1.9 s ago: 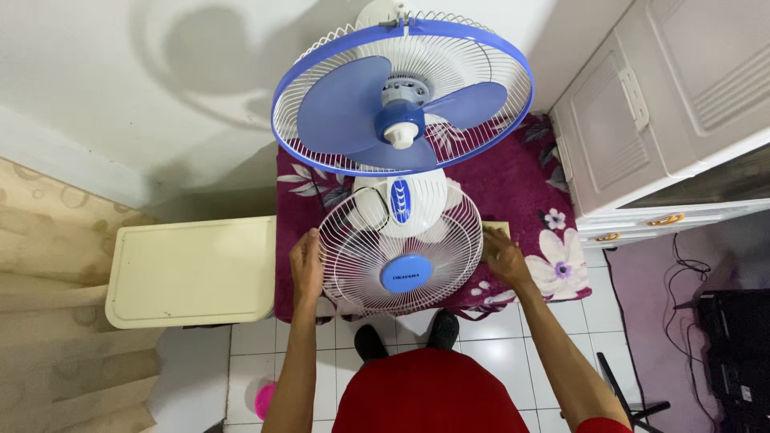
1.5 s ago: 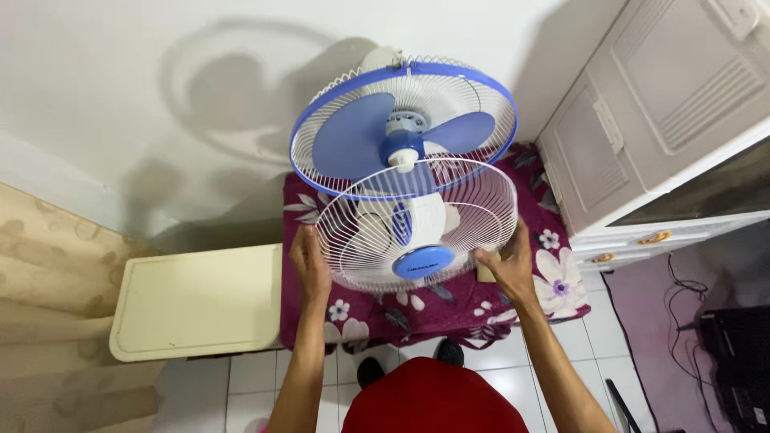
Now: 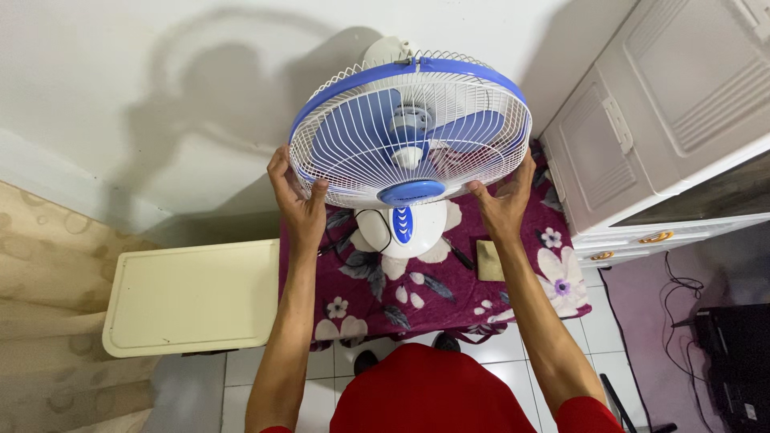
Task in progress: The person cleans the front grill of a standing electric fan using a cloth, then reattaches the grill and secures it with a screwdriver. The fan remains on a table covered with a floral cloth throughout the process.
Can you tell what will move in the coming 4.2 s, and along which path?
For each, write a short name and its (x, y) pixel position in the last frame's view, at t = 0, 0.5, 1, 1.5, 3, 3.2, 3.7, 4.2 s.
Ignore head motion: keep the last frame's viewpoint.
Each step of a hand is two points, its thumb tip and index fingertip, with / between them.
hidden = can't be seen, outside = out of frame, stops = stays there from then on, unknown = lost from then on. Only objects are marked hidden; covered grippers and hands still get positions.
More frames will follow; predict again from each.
white wire fan grill with blue center cap: (410, 144) (411, 145) (417, 150) (421, 166) (423, 233) (423, 249) (415, 268) (400, 252)
left hand: (324, 184)/(289, 147) (327, 181)/(290, 148) (342, 187)/(298, 152) (336, 206)/(297, 165) (353, 227)/(347, 212) (359, 228)/(352, 212) (352, 280)/(332, 250) (349, 253)/(329, 236)
right hand: (464, 185)/(521, 138) (469, 181)/(522, 136) (470, 188)/(524, 147) (482, 203)/(518, 166) (458, 261)/(515, 172) (490, 238)/(509, 213) (507, 256)/(502, 269) (453, 254)/(474, 242)

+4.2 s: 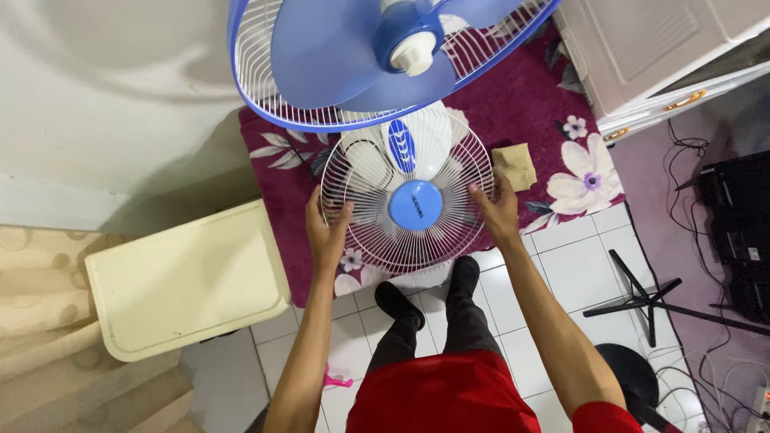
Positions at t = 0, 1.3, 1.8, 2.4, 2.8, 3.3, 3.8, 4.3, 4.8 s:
white wire fan grill with blue center cap: (409, 192) (405, 193) (416, 202) (412, 199) (414, 205) (424, 204) (428, 203) (432, 201) (439, 207)
folded beige cleaning cloth: (514, 167) (459, 147) (445, 176) (448, 171) (459, 178) (494, 162) (448, 196) (446, 186) (441, 198)
left hand: (350, 204)/(321, 185) (362, 186)/(326, 171) (409, 192)/(390, 182) (426, 188)/(419, 188) (369, 193)/(337, 192) (357, 202)/(350, 199) (368, 199)/(349, 183) (382, 203)/(360, 180) (378, 202)/(359, 181)
right hand: (472, 185)/(493, 166) (466, 167)/(467, 152) (445, 201)/(441, 180) (442, 204)/(445, 180) (466, 178)/(474, 177) (492, 173)/(498, 151) (459, 216)/(442, 201) (438, 231)/(431, 201) (443, 236)/(428, 208)

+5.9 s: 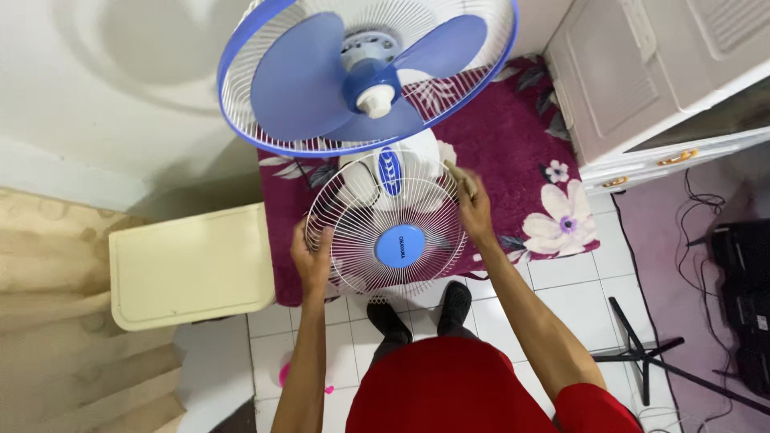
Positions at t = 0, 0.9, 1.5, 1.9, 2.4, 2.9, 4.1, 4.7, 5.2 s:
white wire fan grill with blue center cap: (390, 229) (380, 232) (378, 233) (379, 228) (373, 237) (370, 231) (361, 233) (374, 214) (374, 214)
folded beige cleaning cloth: (461, 179) (404, 205) (468, 189) (403, 232) (392, 250) (420, 197) (399, 255) (414, 195) (415, 218)
left hand: (328, 229)/(314, 217) (352, 197)/(336, 186) (327, 204)/(323, 208) (324, 202)/(320, 214) (362, 189)/(340, 172) (354, 188)/(327, 176) (339, 193)/(313, 189) (324, 193)/(316, 190) (333, 191)/(323, 170)
right hand: (461, 179)/(456, 170) (415, 230)/(390, 201) (461, 208)/(471, 178) (407, 245)/(390, 227) (401, 274)/(379, 253) (431, 226)/(421, 191) (411, 274)/(396, 253) (415, 224)/(401, 202) (413, 238)/(410, 216)

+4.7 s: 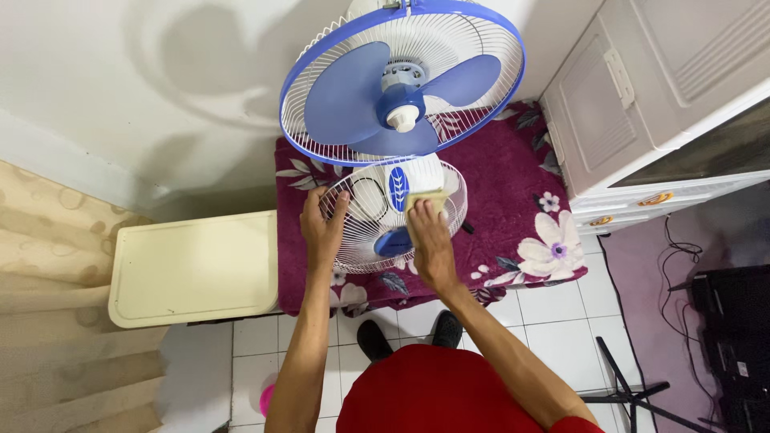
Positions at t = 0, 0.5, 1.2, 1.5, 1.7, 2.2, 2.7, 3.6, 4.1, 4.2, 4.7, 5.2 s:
white wire fan grill with blue center cap: (390, 219) (391, 218) (388, 227) (397, 234) (400, 226) (398, 226) (397, 213) (406, 215) (405, 216) (407, 216) (406, 218) (401, 220)
folded beige cleaning cloth: (426, 204) (427, 224) (460, 186) (428, 195) (431, 217) (419, 189) (434, 233) (455, 195) (449, 202) (453, 203) (464, 189) (462, 214)
left hand: (346, 196)/(338, 194) (355, 194)/(348, 175) (354, 193)/(356, 187) (362, 190)/(354, 210) (350, 189)/(350, 206) (339, 200)/(344, 213) (388, 183)/(368, 161) (391, 191)/(367, 171) (384, 195)/(360, 177) stops
right hand: (424, 233)/(414, 210) (424, 243)/(424, 220) (453, 208)/(456, 183) (422, 230)/(413, 205) (443, 241)/(429, 224) (422, 221)/(404, 191) (439, 244)/(430, 221) (446, 221)/(451, 189) (446, 221)/(442, 196) (452, 216)/(450, 192) (469, 215)/(466, 186) (464, 233)/(467, 205)

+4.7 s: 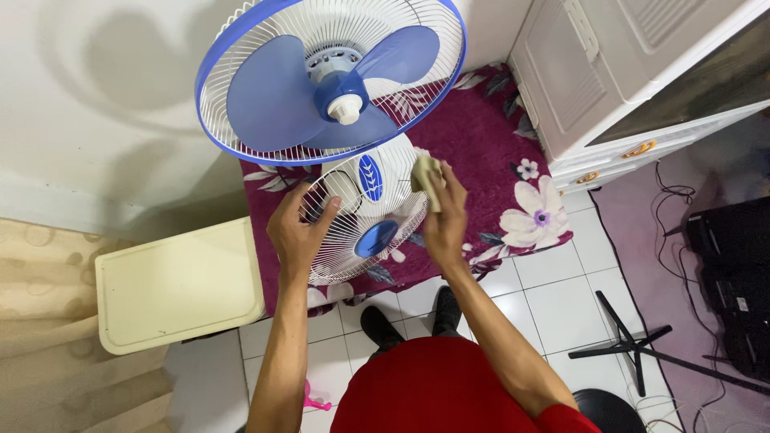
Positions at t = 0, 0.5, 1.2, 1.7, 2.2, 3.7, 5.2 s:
white wire fan grill with blue center cap: (366, 219) (360, 222) (364, 219) (372, 213) (385, 214) (378, 251) (395, 237)
folded beige cleaning cloth: (427, 178) (429, 205) (426, 215) (407, 247) (412, 258) (425, 190) (419, 189)
left hand: (339, 198)/(312, 184) (340, 200)/(316, 185) (319, 228)/(316, 210) (334, 211)/(341, 209) (345, 210)/(347, 219) (296, 266)/(289, 241) (306, 258)/(300, 226)
right hand: (436, 204)/(428, 176) (433, 224)/(431, 195) (415, 236)/(421, 208) (409, 264)/(410, 235) (416, 273)/(405, 255) (422, 212)/(414, 182) (407, 216)/(399, 194)

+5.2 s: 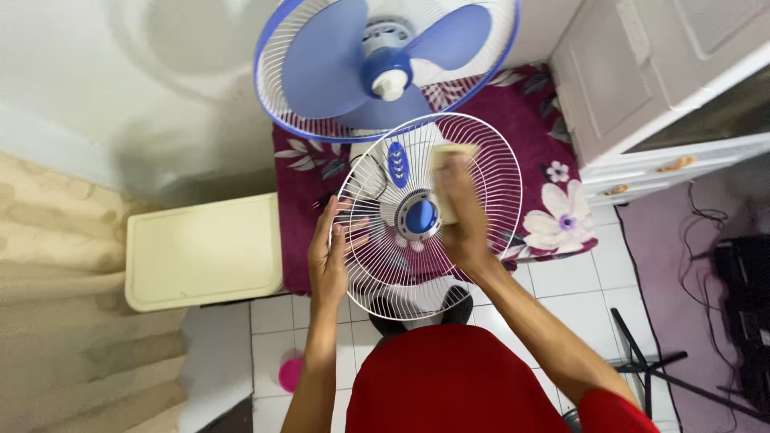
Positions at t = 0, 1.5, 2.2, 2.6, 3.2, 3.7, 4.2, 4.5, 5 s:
white wire fan grill with blue center cap: (426, 216) (387, 200) (375, 202) (403, 221) (451, 188) (445, 176) (408, 81) (399, 81) (398, 79)
folded beige cleaning cloth: (451, 174) (484, 218) (462, 219) (465, 227) stops
left hand: (337, 227)/(333, 195) (309, 213)/(305, 191) (297, 220)/(291, 199) (307, 231)/(276, 200) (368, 249)/(315, 198) (351, 222)/(320, 193) (308, 137)/(263, 101) (302, 133)/(261, 97) (305, 130)/(261, 96)
right hand: (439, 198)/(433, 174) (497, 226)/(492, 210) (465, 229)/(481, 200) (470, 267)/(502, 219) (555, 188)/(576, 153) (531, 198)/(551, 155) (487, 123)/(539, 66) (473, 119)/(525, 66) (470, 116)/(519, 66)

